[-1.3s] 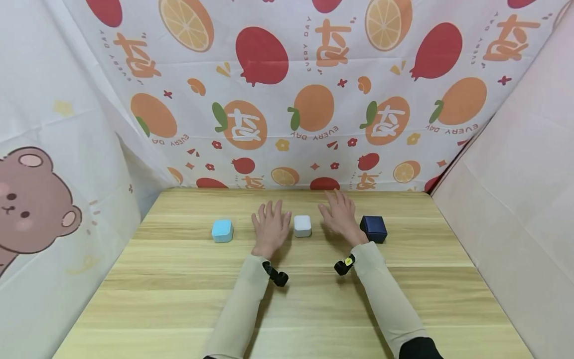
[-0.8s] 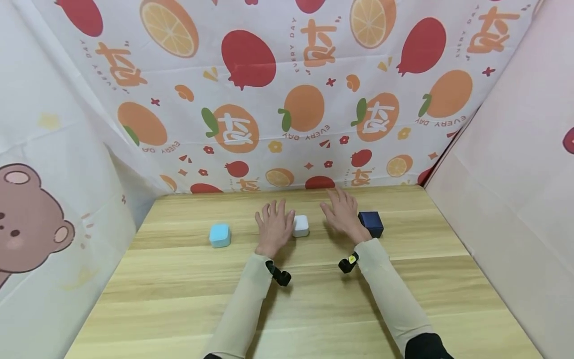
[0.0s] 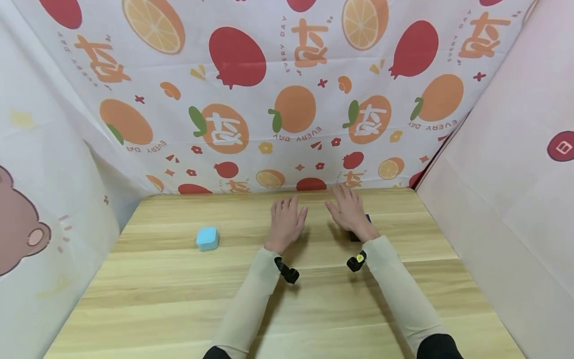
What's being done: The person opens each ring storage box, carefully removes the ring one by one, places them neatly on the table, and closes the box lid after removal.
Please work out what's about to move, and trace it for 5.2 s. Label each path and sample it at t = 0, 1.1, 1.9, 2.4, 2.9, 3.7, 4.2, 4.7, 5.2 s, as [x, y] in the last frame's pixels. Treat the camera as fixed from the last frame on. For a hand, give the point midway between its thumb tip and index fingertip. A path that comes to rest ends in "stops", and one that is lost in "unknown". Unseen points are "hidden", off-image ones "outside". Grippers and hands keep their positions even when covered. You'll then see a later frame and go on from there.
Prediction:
left hand: [287, 201] [332, 221] [342, 223] stops
right hand: [314, 194] [349, 202] [352, 209] [350, 218] [347, 222] stops

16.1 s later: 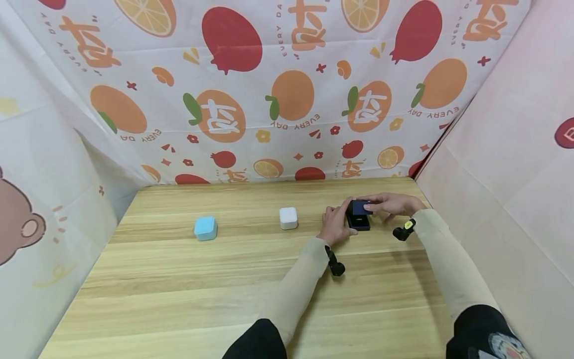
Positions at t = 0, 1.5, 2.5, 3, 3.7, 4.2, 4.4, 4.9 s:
right hand: [347, 203] [348, 200] [347, 197] [348, 197] [347, 199] [348, 195] [350, 188] [350, 187]

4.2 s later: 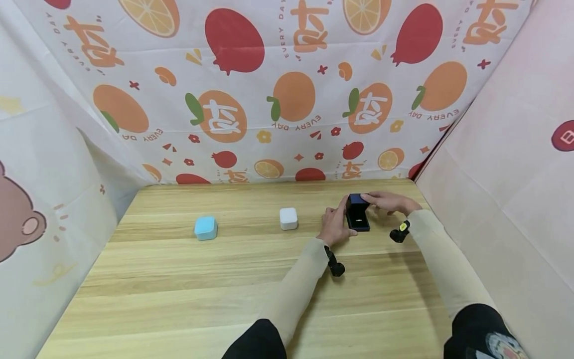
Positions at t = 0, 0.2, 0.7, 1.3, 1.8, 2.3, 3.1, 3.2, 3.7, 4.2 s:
right hand: [348, 196] [350, 189] [350, 188] [350, 190] [348, 195] [350, 202] [350, 214] [350, 214] [347, 219] [346, 220]

